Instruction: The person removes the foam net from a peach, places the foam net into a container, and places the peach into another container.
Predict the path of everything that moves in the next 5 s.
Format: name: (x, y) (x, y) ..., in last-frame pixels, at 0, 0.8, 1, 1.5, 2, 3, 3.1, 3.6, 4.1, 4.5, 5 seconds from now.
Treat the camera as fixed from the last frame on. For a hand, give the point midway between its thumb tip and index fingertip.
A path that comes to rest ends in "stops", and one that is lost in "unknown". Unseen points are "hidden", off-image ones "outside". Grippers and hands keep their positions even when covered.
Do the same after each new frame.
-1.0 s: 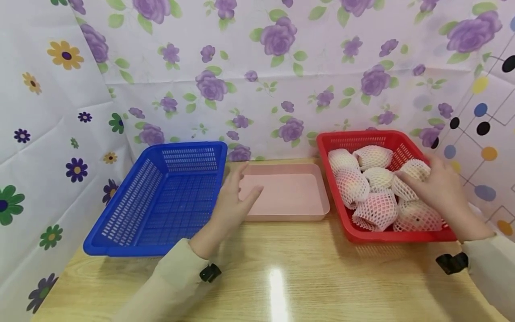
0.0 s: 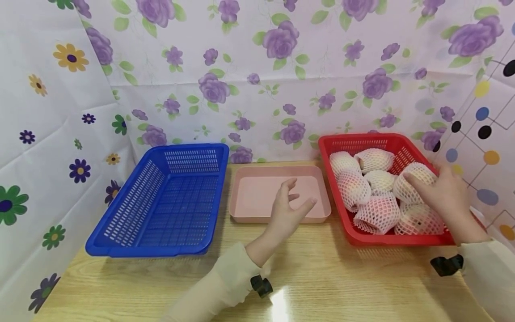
yellow peach with red blush: (414, 182) (412, 183) (411, 182) (411, 182) (409, 183) (404, 181) (404, 181) (406, 180) (406, 179) (401, 177) (384, 181)
white foam net: (413, 182) (411, 183) (410, 182) (410, 182) (408, 183) (403, 181) (402, 181) (404, 180) (404, 179) (399, 177) (383, 181)
left hand: (302, 186) (330, 199) (333, 201) (337, 204) (337, 204) (335, 205) (335, 205) (336, 206) (334, 207) (323, 207) (316, 202)
right hand: (413, 170) (410, 176) (410, 177) (405, 183) (404, 185) (397, 177) (396, 177) (398, 177) (398, 176) (393, 174) (380, 176)

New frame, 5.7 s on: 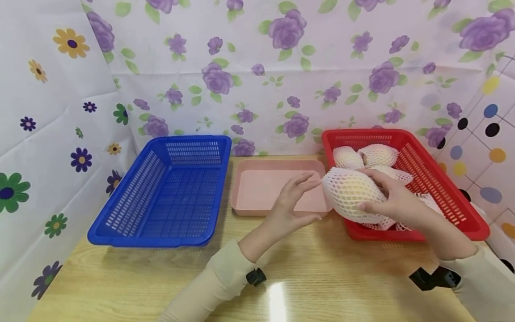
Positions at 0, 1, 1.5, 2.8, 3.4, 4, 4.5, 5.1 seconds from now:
yellow peach with red blush: (355, 193) (318, 205) (304, 205) (286, 204) (290, 204) (288, 205) (283, 209) (279, 209)
white foam net: (354, 194) (320, 206) (305, 206) (289, 205) (294, 205) (293, 207) (288, 211) (286, 211)
left hand: (315, 199) (299, 208) (286, 209) (272, 206) (259, 202) (265, 209) stops
right hand: (350, 187) (318, 196) (307, 205) (289, 201) (294, 201) (294, 201) (291, 207) (292, 207)

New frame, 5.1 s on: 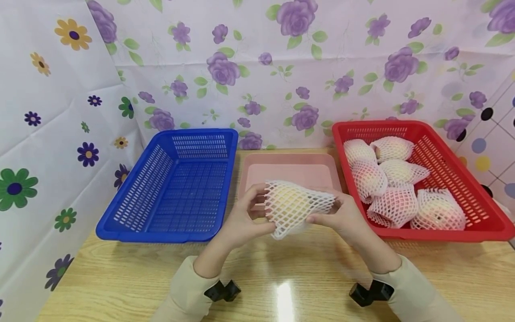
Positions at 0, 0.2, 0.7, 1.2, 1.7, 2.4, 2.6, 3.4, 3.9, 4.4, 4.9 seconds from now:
yellow peach with red blush: (287, 206) (287, 206) (286, 211) (287, 214) (286, 215) (287, 223) (287, 223) (276, 213) (264, 208) (258, 202) (245, 193)
white foam net: (295, 207) (294, 208) (296, 212) (298, 216) (299, 220) (307, 233) (309, 234) (317, 230) (322, 227) (321, 214) (315, 194)
left hand: (270, 205) (269, 206) (271, 209) (275, 213) (275, 210) (281, 217) (280, 216) (268, 206) (256, 202) (250, 197) (238, 188)
right hand: (301, 204) (301, 202) (302, 203) (305, 211) (307, 211) (305, 216) (308, 219) (324, 213) (334, 210) (335, 204) (327, 187)

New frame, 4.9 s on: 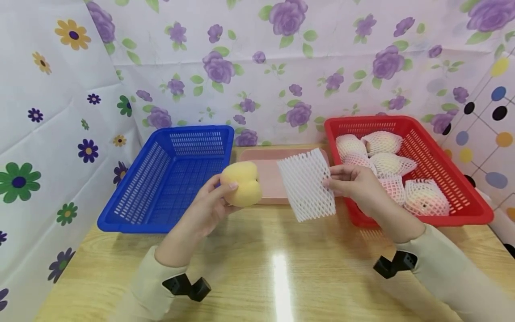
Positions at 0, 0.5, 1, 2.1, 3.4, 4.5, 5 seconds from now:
yellow peach with red blush: (241, 184) (215, 150) (191, 119) (184, 146) (183, 154) (189, 162) (189, 162)
white foam net: (307, 185) (289, 168) (274, 142) (252, 155) (257, 166) stops
left hand: (234, 180) (209, 147) (185, 115) (177, 141) (178, 152) (173, 140) (180, 125)
right hand: (318, 178) (302, 164) (286, 141) (262, 158) (268, 169) (265, 162) (267, 152)

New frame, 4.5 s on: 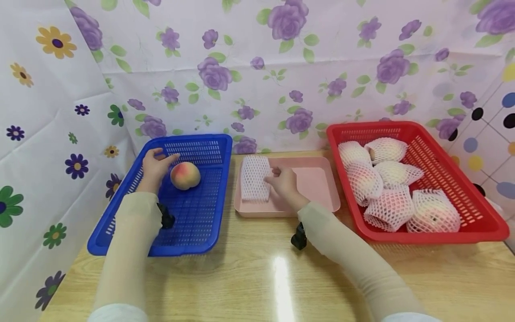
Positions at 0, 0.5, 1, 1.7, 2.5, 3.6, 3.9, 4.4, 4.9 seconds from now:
left hand: (168, 151) (175, 136) (200, 128) (267, 133) (318, 174) (349, 209) stops
right hand: (265, 172) (268, 162) (272, 153) (307, 135) (339, 146) (352, 160) (356, 164) (354, 163) (355, 167)

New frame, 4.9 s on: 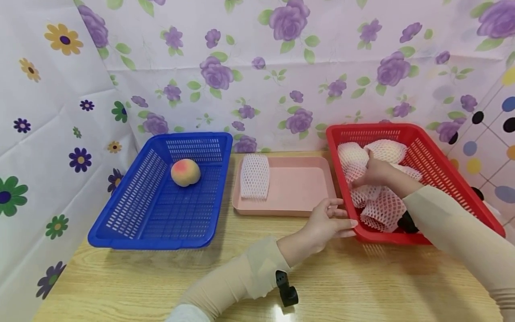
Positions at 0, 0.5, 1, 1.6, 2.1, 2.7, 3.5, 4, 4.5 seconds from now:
right hand: (353, 168) (353, 169) (353, 169) (352, 171) (352, 171) (352, 170) (357, 170) (362, 169) (366, 171)

